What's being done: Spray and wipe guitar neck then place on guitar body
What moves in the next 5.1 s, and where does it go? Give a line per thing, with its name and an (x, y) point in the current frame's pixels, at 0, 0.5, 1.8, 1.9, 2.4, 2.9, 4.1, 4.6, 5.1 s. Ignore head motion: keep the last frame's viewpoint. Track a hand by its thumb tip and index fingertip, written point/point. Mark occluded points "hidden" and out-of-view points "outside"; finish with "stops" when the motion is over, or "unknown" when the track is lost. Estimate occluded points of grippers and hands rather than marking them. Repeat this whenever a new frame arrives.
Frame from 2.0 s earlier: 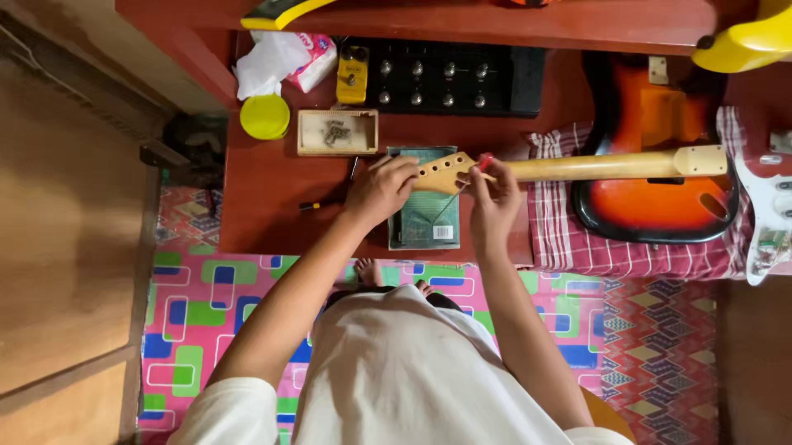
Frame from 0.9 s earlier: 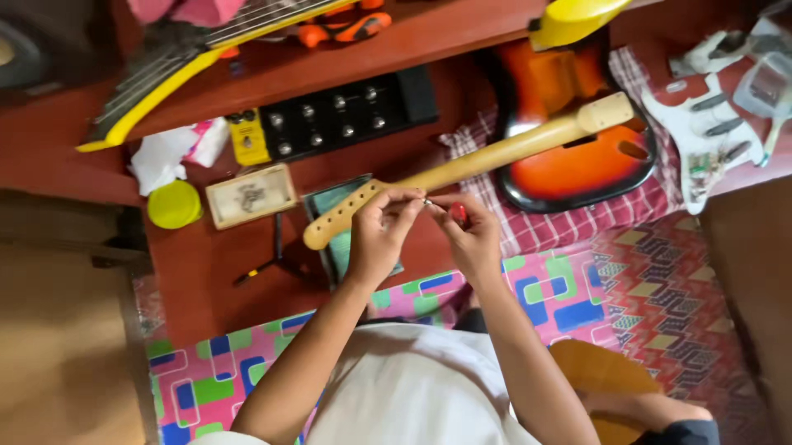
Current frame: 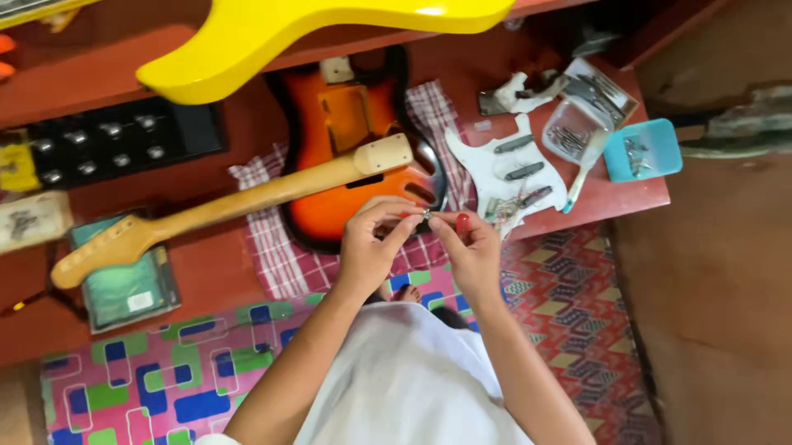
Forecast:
red-handled screwdriver: (463, 224) (676, 177) (664, 127) (665, 127) (674, 147) (696, 136) (457, 94) (465, 94) (465, 94)
small metal tuning peg: (427, 214) (646, 162) (661, 134) (656, 134) (659, 115) hidden hidden hidden hidden
left hand: (416, 215)/(419, 207) (618, 152)/(618, 147) (685, 128)/(676, 109) (674, 128)/(673, 116) (678, 123)/(677, 111) (657, 155)/(650, 148) (619, 158)/(613, 161) (658, 143)/(652, 140) (649, 141)/(648, 128)
right hand: (432, 217)/(433, 213) (650, 164)/(658, 168) (662, 127)/(668, 135) (664, 127)/(671, 136) (668, 146)/(663, 149) (719, 110)/(691, 100) (469, 98)/(448, 83) (706, 146)/(696, 136) (668, 163)/(663, 147)

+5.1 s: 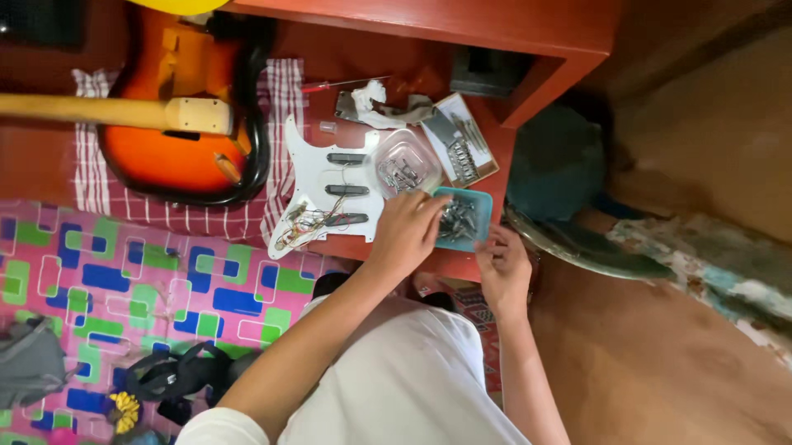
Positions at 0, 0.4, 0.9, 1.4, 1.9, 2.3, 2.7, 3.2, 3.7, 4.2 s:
wooden guitar neck: (68, 109) (68, 109) (68, 109) (88, 114) (92, 118) (83, 113) (76, 108) (86, 111) (94, 112) (83, 116)
left hand: (443, 214)/(448, 200) (197, 219)/(207, 203) (42, 153)/(26, 138) (80, 117)/(94, 116) (61, 120)/(93, 125) (42, 126)/(87, 134) (114, 166)/(122, 154) (110, 185)/(103, 173) outside outside
right hand: (479, 245)/(490, 228) (471, 246)/(484, 235) (255, 188)/(260, 177) (141, 144)/(131, 110) (143, 150)/(130, 119) (138, 146)/(128, 115) (122, 142)/(109, 111) (133, 147)/(120, 114) (138, 150)/(119, 115) outside

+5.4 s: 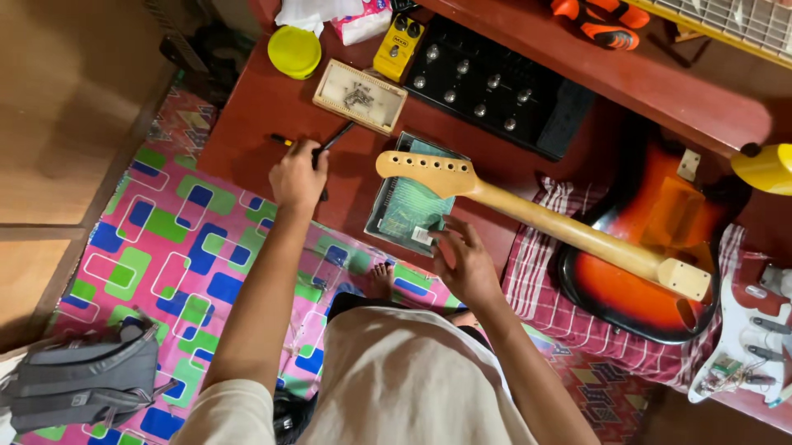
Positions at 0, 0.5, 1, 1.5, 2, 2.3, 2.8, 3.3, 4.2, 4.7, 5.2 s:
left hand: (325, 154)/(318, 149) (309, 150)/(304, 142) (376, 185)/(380, 149) (373, 182)/(374, 152) (376, 170)/(370, 158) (374, 172)/(367, 149) (367, 180)/(371, 143) (373, 177)/(383, 146) (372, 179)/(385, 148) (372, 181)/(384, 149) (321, 165)/(302, 141)
right hand: (434, 252)/(430, 236) (447, 255)/(445, 242) (447, 261)/(448, 240) (446, 259)/(449, 238) (448, 259)/(449, 237) (448, 257)/(449, 236) (448, 256)/(447, 235) (447, 256)/(446, 235) (519, 233)/(523, 204) (514, 235)/(520, 203) (529, 260)/(548, 230)

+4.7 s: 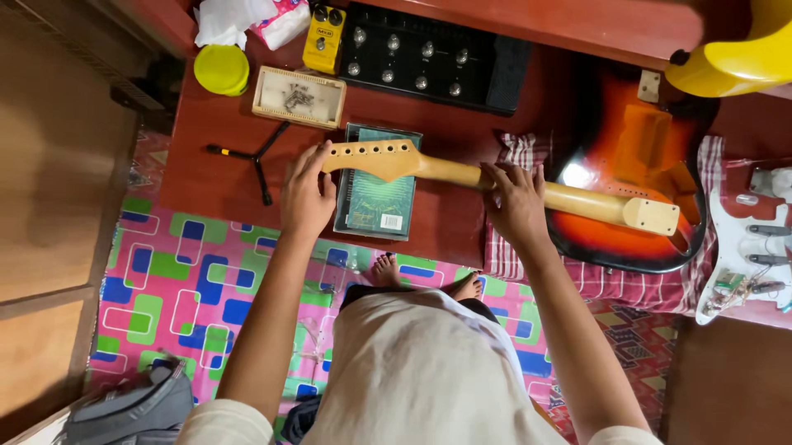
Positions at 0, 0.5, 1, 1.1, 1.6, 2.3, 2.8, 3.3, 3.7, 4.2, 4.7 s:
small clear spray bottle: hidden hidden hidden hidden hidden hidden outside outside (675, 247) (658, 235) (670, 233)
left hand: (328, 177)/(330, 143) (279, 173)/(253, 155) (347, 148)/(339, 149) (426, 152)/(425, 155) (739, 246)/(757, 229) (770, 289)/(773, 271) outside outside (686, 244)/(686, 228) (580, 234)/(582, 228) (579, 263)/(582, 260)
right hand: (485, 198)/(483, 165) (504, 219)/(514, 186) (573, 266)/(577, 245) (601, 259)/(609, 239) (770, 244)/(772, 232) outside outside (749, 271)/outside (638, 253)/(691, 224) (644, 248)/(659, 218) (652, 249)/(671, 220)

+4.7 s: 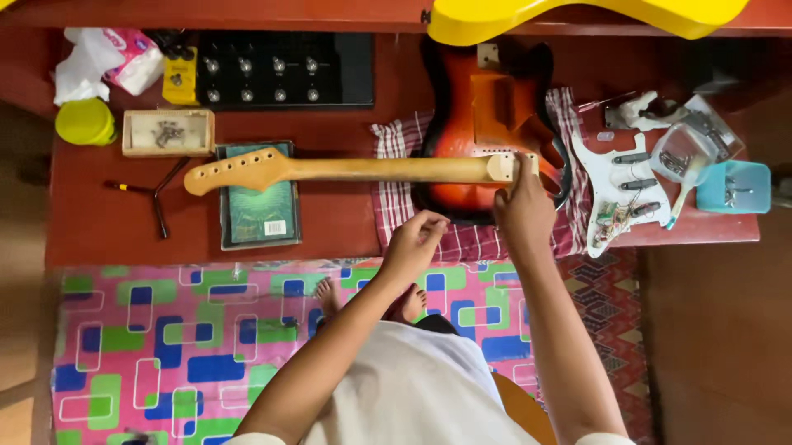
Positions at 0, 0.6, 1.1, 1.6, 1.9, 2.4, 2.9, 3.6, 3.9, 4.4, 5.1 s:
small clear spray bottle: (516, 177) (458, 177) (449, 176) (440, 188) (438, 184) (423, 180) (359, 172) (237, 180) (188, 186) (324, 171) (528, 171)
left hand: (441, 223)/(447, 220) (404, 208)/(409, 206) (401, 212)/(405, 208) (445, 170)/(447, 169) (442, 171)/(446, 168) (367, 186)/(355, 139) (312, 206)/(283, 143) (228, 230)/(177, 156) (207, 235)/(149, 162) (286, 231)/(254, 149) (503, 220)/(490, 149)
right hand: (506, 195)/(514, 165) (451, 192)/(461, 155) (443, 191)/(452, 156) (424, 203)/(442, 162) (423, 202)/(431, 158) (424, 193)/(424, 165) (361, 190)/(360, 157) (247, 202)/(239, 169) (205, 205)/(187, 178) (324, 188)/(325, 157) (527, 183)/(534, 150)

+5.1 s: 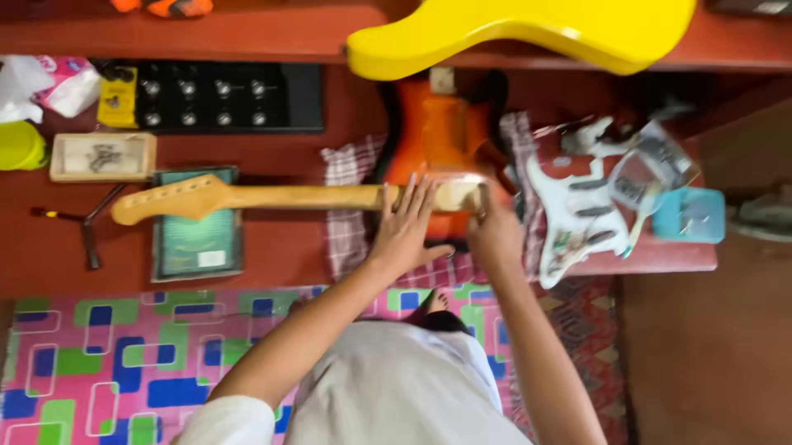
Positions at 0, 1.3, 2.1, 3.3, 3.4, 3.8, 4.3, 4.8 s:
small clear spray bottle: (478, 200) (545, 91) stops
small grey wiping cloth: (646, 145) (646, 145) (641, 125) (473, 186) (446, 190) (440, 185) (247, 194) (366, 178)
left hand: (451, 251)/(436, 179) (473, 226)/(449, 178) (470, 222)/(460, 172) (444, 236)/(456, 200) (423, 234)/(431, 195) (409, 236)/(423, 200) (227, 257)/(231, 205) (341, 230)/(353, 190)
right hand: (477, 212)/(484, 178) (575, 111)/(593, 96) (658, 110)/(649, 111) (470, 238)/(457, 203) (440, 239)/(431, 199) (419, 241)/(429, 198) (247, 244)/(242, 197) (357, 235)/(364, 190)

